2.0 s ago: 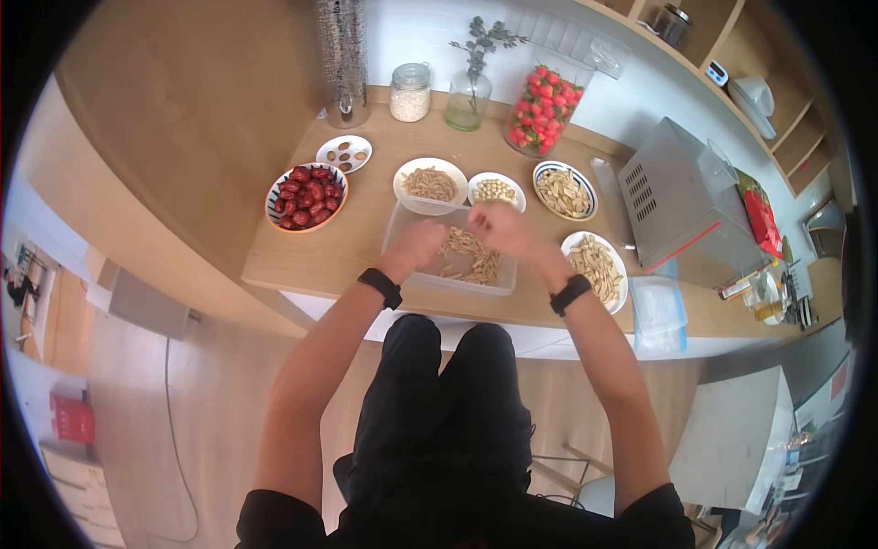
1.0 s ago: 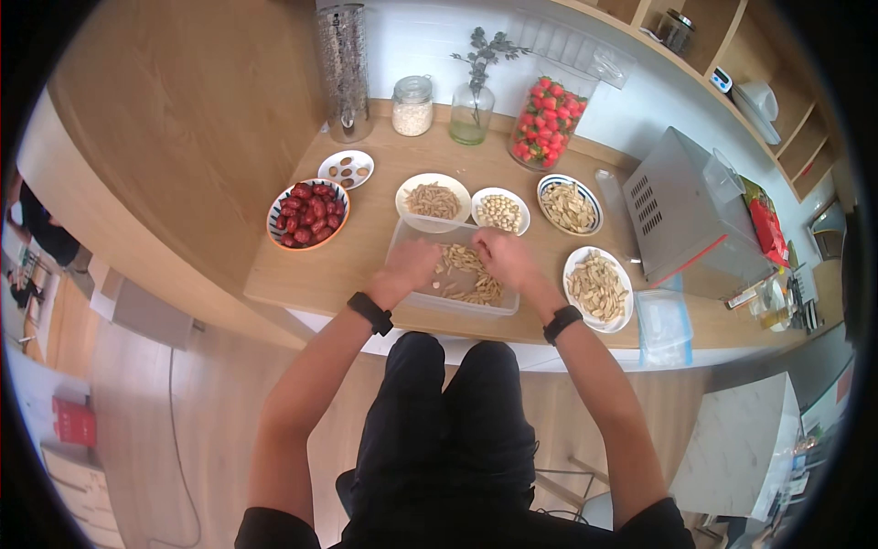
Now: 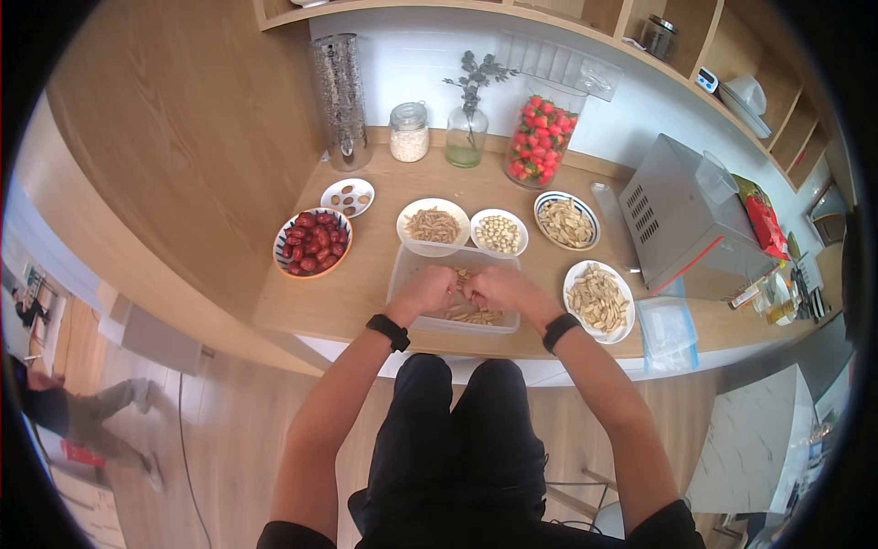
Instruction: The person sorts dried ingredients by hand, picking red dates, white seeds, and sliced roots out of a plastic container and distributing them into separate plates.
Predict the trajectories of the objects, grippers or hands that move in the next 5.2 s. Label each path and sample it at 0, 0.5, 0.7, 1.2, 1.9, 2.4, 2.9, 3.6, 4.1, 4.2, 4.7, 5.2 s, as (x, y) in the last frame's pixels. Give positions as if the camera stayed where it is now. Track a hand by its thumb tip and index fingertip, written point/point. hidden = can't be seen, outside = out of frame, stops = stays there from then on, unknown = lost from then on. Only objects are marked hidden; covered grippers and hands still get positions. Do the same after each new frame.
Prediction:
pile of dried root slices: (473, 307) (473, 307) (473, 307) (473, 307) (473, 307) (451, 294) (444, 306) (433, 315) stops
left hand: (449, 295)/(451, 291) (446, 294)/(448, 294) (447, 293)/(448, 294) (447, 293)/(446, 293) (436, 280)/(439, 270) (431, 311)/(439, 277) stops
right hand: (481, 297)/(476, 295) (508, 204)/(509, 202) (509, 209)/(512, 206) (500, 228)/(501, 221) (492, 290)/(481, 279) (479, 278)/(477, 276) (466, 291)/(461, 287) (460, 288)/(456, 280) (464, 294)/(464, 288) (464, 292)/(464, 287) (450, 205)/(450, 203) (462, 285)/(457, 277)

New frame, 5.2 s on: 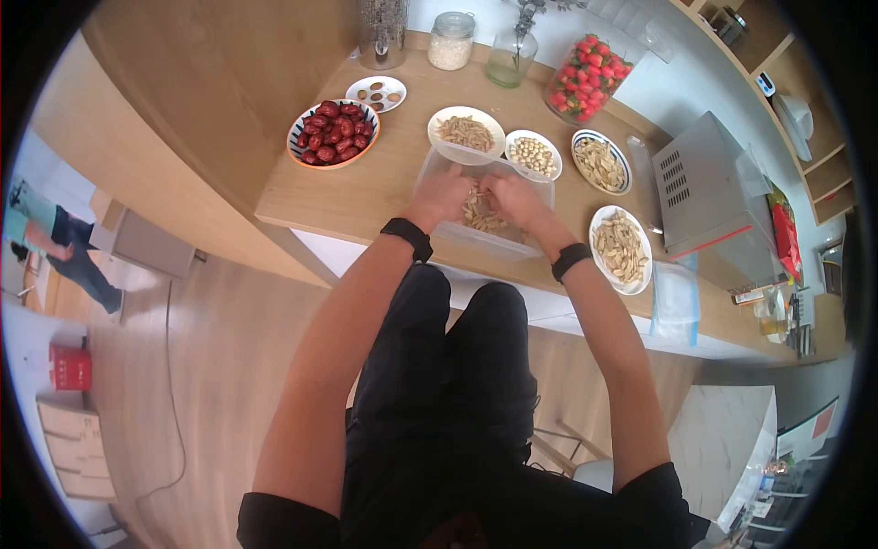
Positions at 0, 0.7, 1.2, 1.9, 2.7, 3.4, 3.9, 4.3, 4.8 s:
left hand: (453, 222)/(470, 187) (453, 221)/(471, 186) (454, 220)/(469, 187) (473, 222)/(484, 207) (476, 216)/(475, 214) (473, 208)/(473, 205) (473, 201)/(472, 199) (475, 191)/(474, 188) (480, 113)/(475, 118)
right hand: (490, 199)/(486, 190) (495, 127)/(494, 117) (499, 201)/(496, 197) (501, 207)/(497, 199) (495, 221)/(496, 214) (501, 210)/(498, 207) stops

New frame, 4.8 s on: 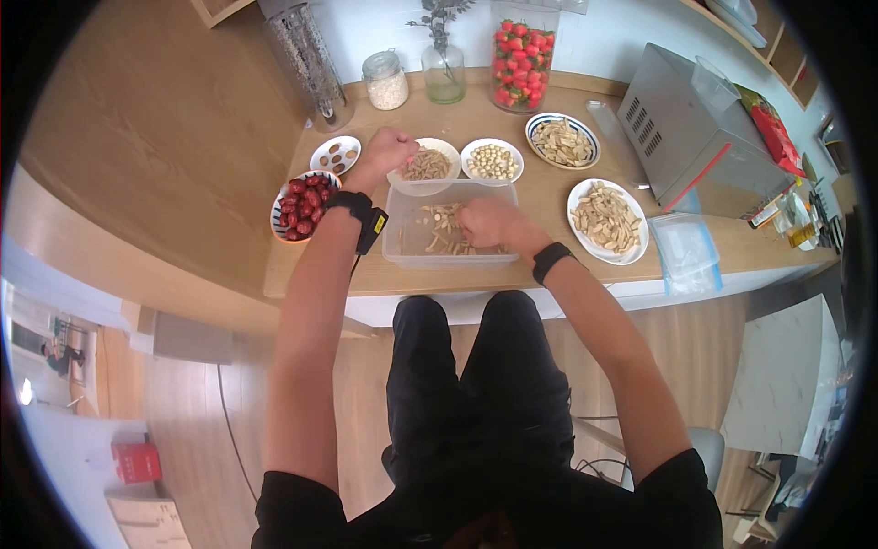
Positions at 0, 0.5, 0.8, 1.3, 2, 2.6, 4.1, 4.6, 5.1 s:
left hand: (418, 145)/(417, 151) (428, 194)/(431, 192) (425, 238)/(428, 233) (427, 235)/(426, 233) (440, 251)/(437, 236) (436, 242)/(431, 238) (441, 218)/(445, 211) (443, 222)/(446, 214) (424, 196)/(429, 195)
right hand: (470, 230)/(473, 228) (470, 229)/(472, 226) (471, 231)/(469, 228) (468, 229)/(459, 226) (468, 238)/(467, 232) (466, 240)/(463, 233) (489, 216)/(488, 213) (475, 219)/(474, 217) (463, 210)/(459, 208)

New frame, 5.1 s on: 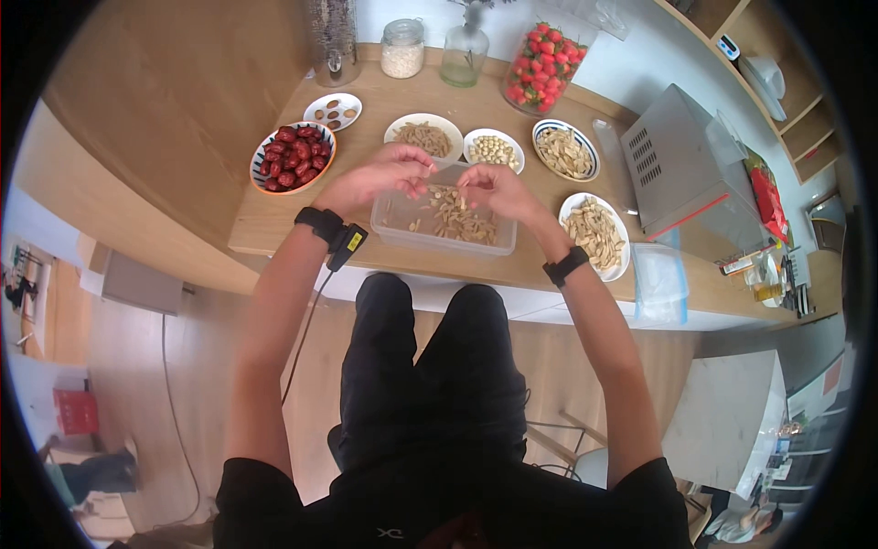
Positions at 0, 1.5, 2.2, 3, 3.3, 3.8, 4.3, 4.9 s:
left hand: (428, 170)/(433, 171) (440, 208)/(438, 201) (455, 190)/(451, 189) (432, 202)/(445, 199) (433, 203)/(444, 198) (431, 200)/(442, 195) (436, 200)/(439, 196) (429, 195)/(441, 194)
right hand: (462, 194)/(459, 191) (469, 193)/(461, 187) (465, 178)/(469, 175) (478, 188)/(476, 187) (485, 225)/(481, 216) (465, 239)/(449, 239) (442, 219)/(421, 218) (471, 205)/(455, 206)

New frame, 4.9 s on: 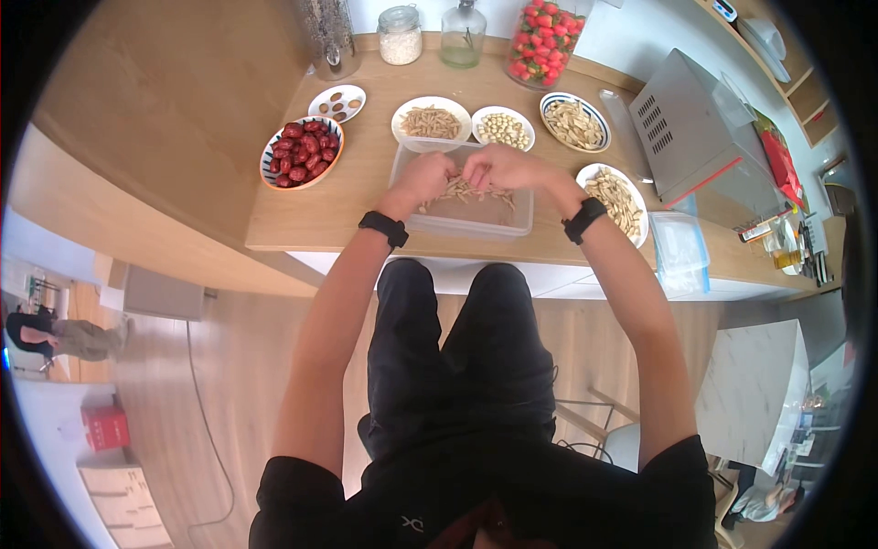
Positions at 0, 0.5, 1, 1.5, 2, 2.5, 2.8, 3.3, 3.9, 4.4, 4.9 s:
left hand: (442, 177)/(453, 175) (450, 181)/(455, 175) (446, 174)/(456, 168) (454, 171)/(463, 161) (450, 172)/(463, 162) (448, 164)/(463, 153) (429, 123)/(439, 117) (427, 155)/(429, 151) (428, 195)/(433, 193) (422, 199)/(429, 201) (426, 191)/(437, 180)
right hand: (484, 183)/(469, 186) (490, 190)/(481, 182) (491, 198)/(488, 191) (491, 194)/(488, 191) (496, 195)/(490, 192) (488, 189)/(487, 186) (469, 140)/(467, 136) (460, 186)/(453, 187) (473, 181)/(462, 179) (491, 179)/(490, 179) (492, 179)/(490, 178)

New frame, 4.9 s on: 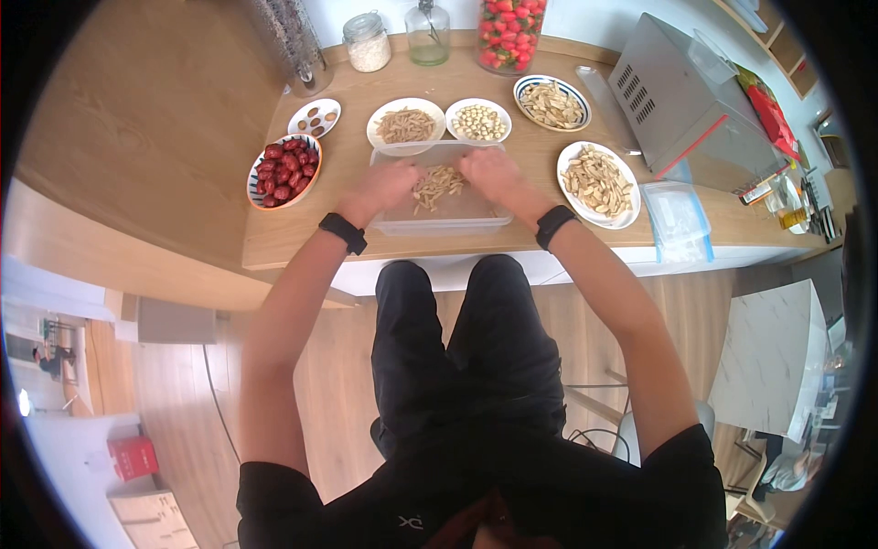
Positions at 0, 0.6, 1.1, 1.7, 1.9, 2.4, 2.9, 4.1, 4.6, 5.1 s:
left hand: (406, 193)/(416, 181) (418, 180)/(418, 178) (416, 179)/(417, 177) (415, 179)/(417, 176) (416, 179)/(417, 174) (414, 177)/(417, 174) (414, 174)/(416, 171) (415, 195)/(412, 193) (415, 197)/(416, 192) (413, 204)/(418, 199)

